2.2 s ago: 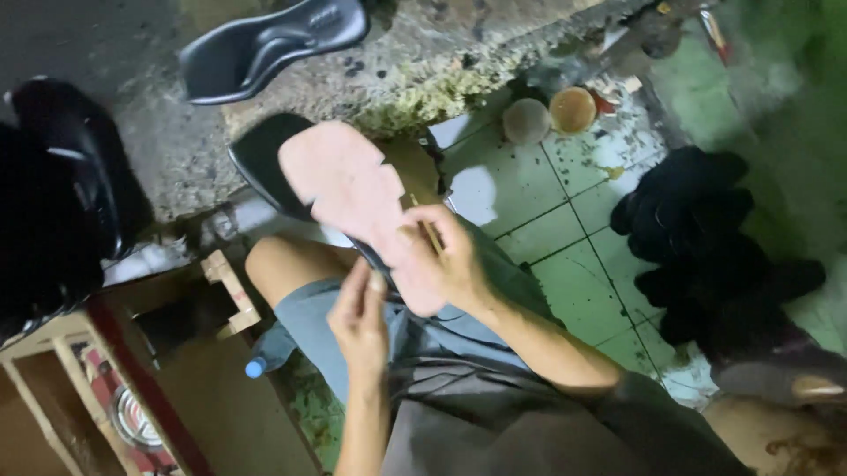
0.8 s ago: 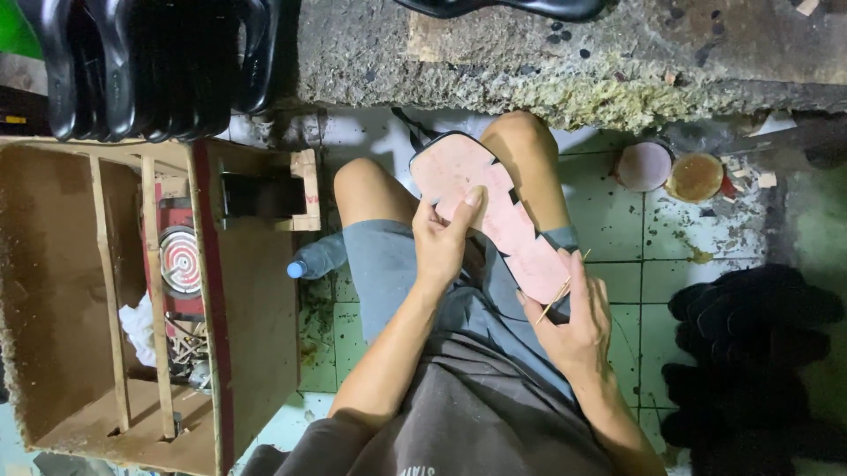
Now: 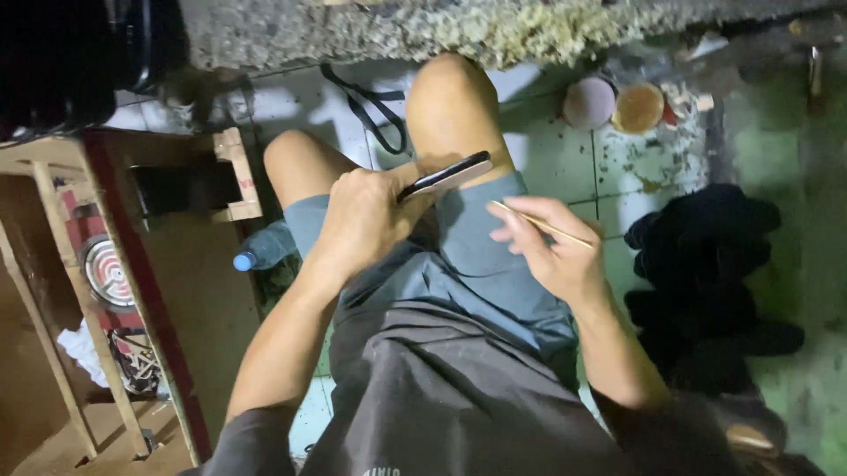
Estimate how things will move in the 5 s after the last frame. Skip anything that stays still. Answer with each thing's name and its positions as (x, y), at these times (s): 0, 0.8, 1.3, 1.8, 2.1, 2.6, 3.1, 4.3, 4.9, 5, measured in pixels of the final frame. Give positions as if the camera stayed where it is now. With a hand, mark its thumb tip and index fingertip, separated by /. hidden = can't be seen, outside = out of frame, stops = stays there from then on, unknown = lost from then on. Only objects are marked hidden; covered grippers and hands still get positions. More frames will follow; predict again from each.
pink notched insole template: (443, 181) (437, 211) (434, 226) (438, 227) (409, 190) (425, 181) (413, 191) (403, 195) (410, 182) (406, 184)
thin yellow marking stick: (543, 225) (499, 181) (525, 180) (519, 169) (540, 190) (567, 215) (596, 192) (466, 142) (553, 142) (536, 214)
black sandal sole: (437, 176) (442, 186) (428, 199) (437, 203) (417, 171) (425, 163) (416, 173) (401, 177) (411, 159) (399, 162)
left hand: (439, 194)/(432, 197) (436, 201)/(426, 199) (418, 219)/(405, 203) (425, 213)/(407, 205) (369, 174)/(360, 158) (398, 181)/(372, 184) (375, 194)/(358, 189) (388, 194)/(368, 186) (383, 192)/(358, 181) (379, 185)/(342, 183)
right hand: (506, 215)/(503, 202) (476, 168)/(472, 176) (480, 176)/(471, 180) (483, 171)/(473, 180) (486, 227)/(496, 176) (524, 182)/(536, 168) (560, 168)/(548, 161) (432, 152)/(432, 163) (499, 125)/(490, 114) (489, 188)/(490, 210)

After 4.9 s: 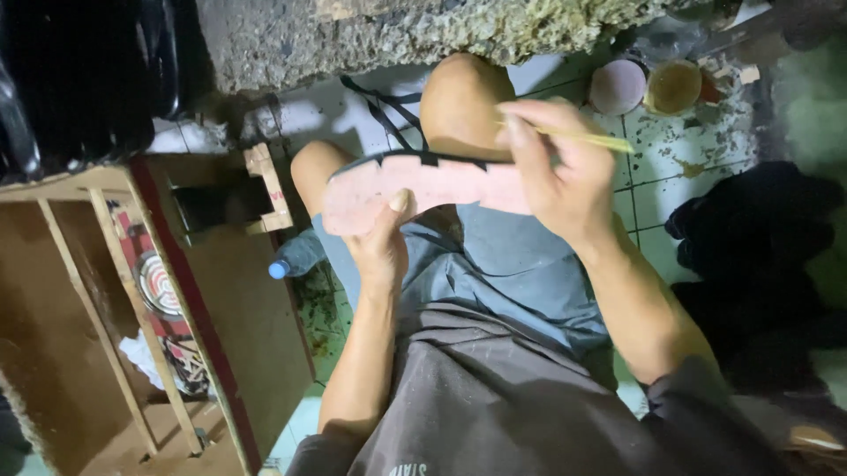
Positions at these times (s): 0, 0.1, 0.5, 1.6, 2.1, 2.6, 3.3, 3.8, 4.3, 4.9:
pink notched insole template: (426, 184) (422, 186) (425, 184) (415, 170) (416, 174) (411, 177) (410, 175) (438, 136) (446, 123) (457, 127)
thin yellow marking stick: (566, 135) (553, 209) (510, 237) (541, 158) (581, 201) (505, 235) (491, 224) (519, 182) (519, 185) (523, 190)
black sandal sole: (426, 161) (407, 165) (420, 185) (419, 157) (414, 182) (417, 191) (415, 188) (416, 194) (135, 2) (70, 19)
left hand: (400, 195)/(375, 187) (395, 189)/(360, 190) (394, 187)/(364, 190) (417, 168)/(400, 169) (420, 175)/(397, 177) (415, 178)/(383, 180) (415, 180)/(392, 183) (443, 193)/(418, 171) (149, 1)/outside outside
right hand: (508, 121)/(498, 111) (504, 185)/(506, 208) (486, 203)/(491, 221) (508, 185)/(518, 132) (547, 174)/(548, 165) (474, 208)/(484, 221) (465, 196)/(478, 215) (472, 154)/(479, 146) (480, 162)/(486, 163) (487, 166)/(492, 164)

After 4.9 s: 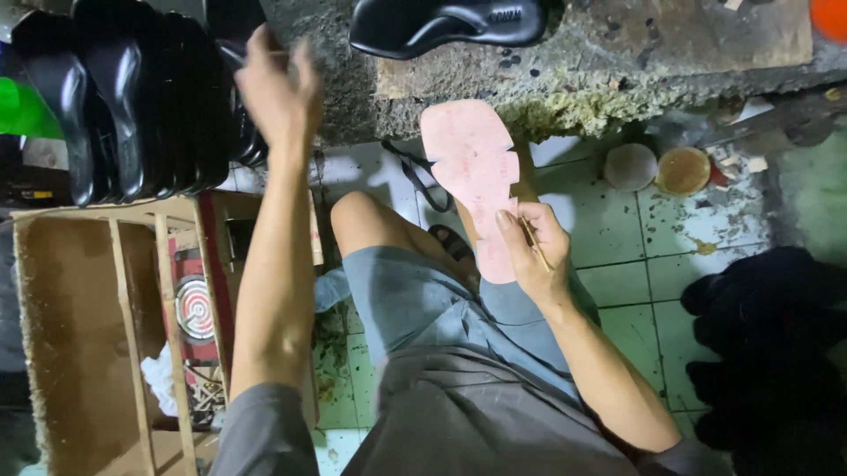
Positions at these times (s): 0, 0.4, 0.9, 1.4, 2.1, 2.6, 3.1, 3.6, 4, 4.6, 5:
pink notched insole template: (482, 185) (500, 195) (479, 227) (476, 230) (480, 225) (480, 225) (464, 240) (466, 248) (467, 254) (468, 262) (467, 264)
thin yellow marking stick: (535, 243) (548, 255) (529, 261) (529, 248) (550, 292) (549, 292) (546, 272) (543, 249) (522, 247) (575, 243) (535, 241)
black sandal sole: (447, 24) (391, 37) (439, 212) (473, 232) (483, 227) (486, 228) (465, 237) (487, 248) (485, 251) (469, 228) (461, 239)
left hand: (304, 40)/(279, 24) (305, 59)/(295, 45) (404, 194)/(400, 174) (479, 229)/(446, 187) (467, 208)/(448, 198) (459, 204)/(448, 199) (457, 214)/(438, 199) (477, 261)/(468, 263) (478, 259)/(465, 266) (454, 251)/(445, 242) (455, 259)/(448, 257)
right hand: (504, 219)/(509, 219) (522, 230)/(523, 221) (500, 248)/(505, 237) (502, 238)/(498, 211) (504, 293)/(549, 253) (507, 288)/(546, 252) (559, 286)/(547, 276) (517, 240)/(507, 244) (505, 237)/(508, 245) (523, 235)/(516, 229) (495, 232)/(489, 239)

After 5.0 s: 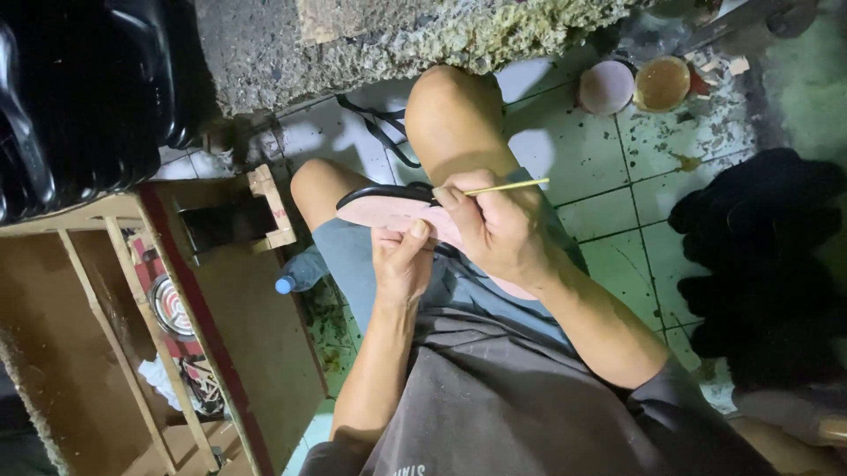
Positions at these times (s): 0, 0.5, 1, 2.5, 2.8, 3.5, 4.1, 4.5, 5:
pink notched insole template: (437, 225) (421, 206) (434, 186) (437, 212) (424, 186) (415, 188) (421, 211) (421, 209) (412, 212)
thin yellow marking stick: (495, 189) (539, 198) (569, 204) (531, 124) (557, 199) (537, 190) (535, 159) (503, 163) (476, 155)
black sandal sole: (426, 198) (424, 184) (429, 165) (435, 194) (418, 164) (413, 168) (422, 194) (422, 192) (413, 194)
left hand: (422, 221)/(415, 220) (385, 197)/(378, 184) (403, 191)/(383, 195) (418, 211)/(398, 207) (392, 184)/(372, 185) (405, 184)/(391, 186) (416, 211)/(412, 209) (415, 206)/(411, 206) (415, 214)/(413, 212)
right hand: (449, 186)/(446, 195) (496, 205)/(496, 170) (532, 170)/(543, 158) (475, 144)/(478, 168) (511, 184)/(517, 159) (501, 187)/(519, 169) (506, 164)/(502, 172) (481, 165)/(486, 183) (445, 164)/(444, 175)

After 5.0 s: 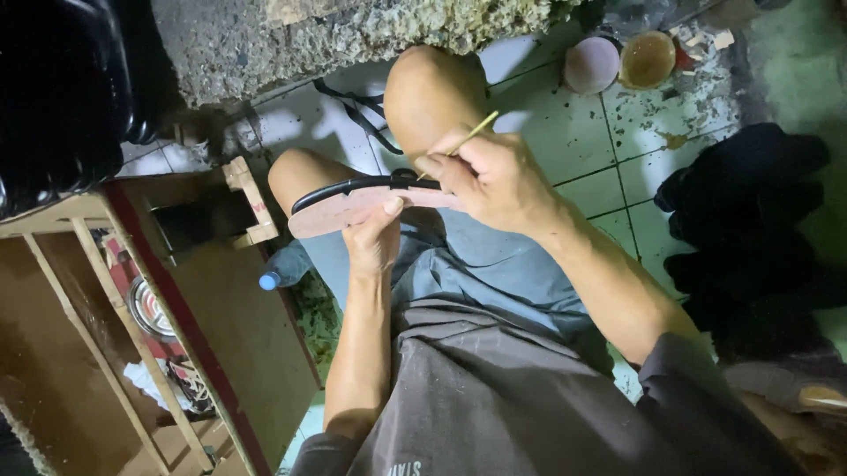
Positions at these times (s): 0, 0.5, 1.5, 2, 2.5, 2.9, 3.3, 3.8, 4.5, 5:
pink notched insole template: (397, 202) (401, 185) (396, 184) (386, 182) (411, 181) (454, 136) (442, 158) (458, 157) (485, 151) (504, 114)
thin yellow marking stick: (461, 143) (522, 124) (472, 240) (524, 243) (482, 201) (511, 187) (510, 201) (522, 199) (547, 175) (513, 179)
black sandal sole: (397, 184) (395, 162) (371, 188) (366, 180) (359, 212) outside outside outside stops
black sandal sole: hidden hidden hidden hidden hidden hidden hidden hidden outside (457, 130)
left hand: (400, 204)/(398, 202) (401, 188)/(387, 178) (390, 182)/(367, 190) (399, 177)/(376, 176) (433, 225)/(403, 170) (198, 127)/(156, 94) (106, 21)/(79, 14) (149, 35)/outside outside (442, 225)/(455, 212)
right hand: (427, 153)/(427, 164) (468, 125)/(452, 124) (448, 202)/(454, 221) (473, 200)/(470, 192) (443, 184)/(444, 180) (476, 167)/(476, 165) (471, 181)/(472, 178) (489, 172)/(487, 174) (504, 168)/(507, 154) (512, 135)/(530, 110)

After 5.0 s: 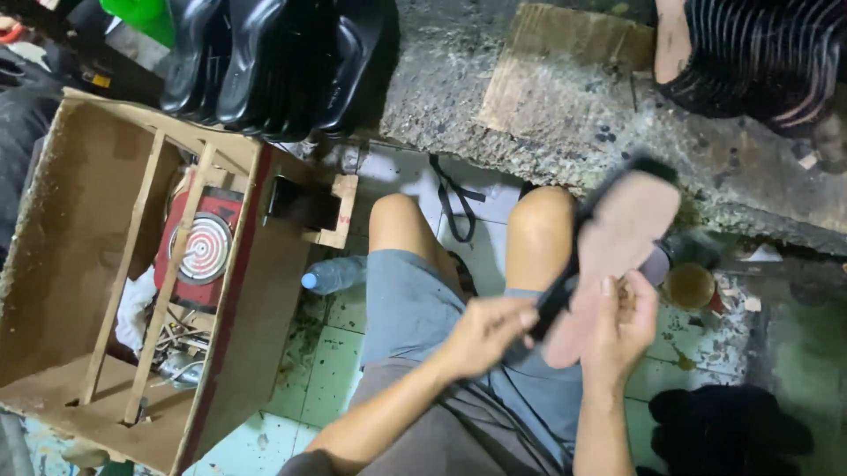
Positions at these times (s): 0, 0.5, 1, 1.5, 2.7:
pink notched insole template: (609, 264) (536, 286) (524, 269) (522, 271) hidden
thin yellow marking stick: (594, 315) (571, 303) (573, 360) (571, 357) (578, 307)
black sandal sole: (577, 258) (518, 286) (524, 272) (524, 274) (525, 294)
left hand: (528, 319)/(540, 315) (526, 290)/(511, 233) (512, 250)/(493, 224) (508, 254)/(496, 236) (509, 302)/(512, 300)
right hand: (609, 283)/(629, 272) (538, 298)/(556, 266) (530, 351)/(591, 319) (534, 343)/(587, 319) (558, 289)/(556, 291)

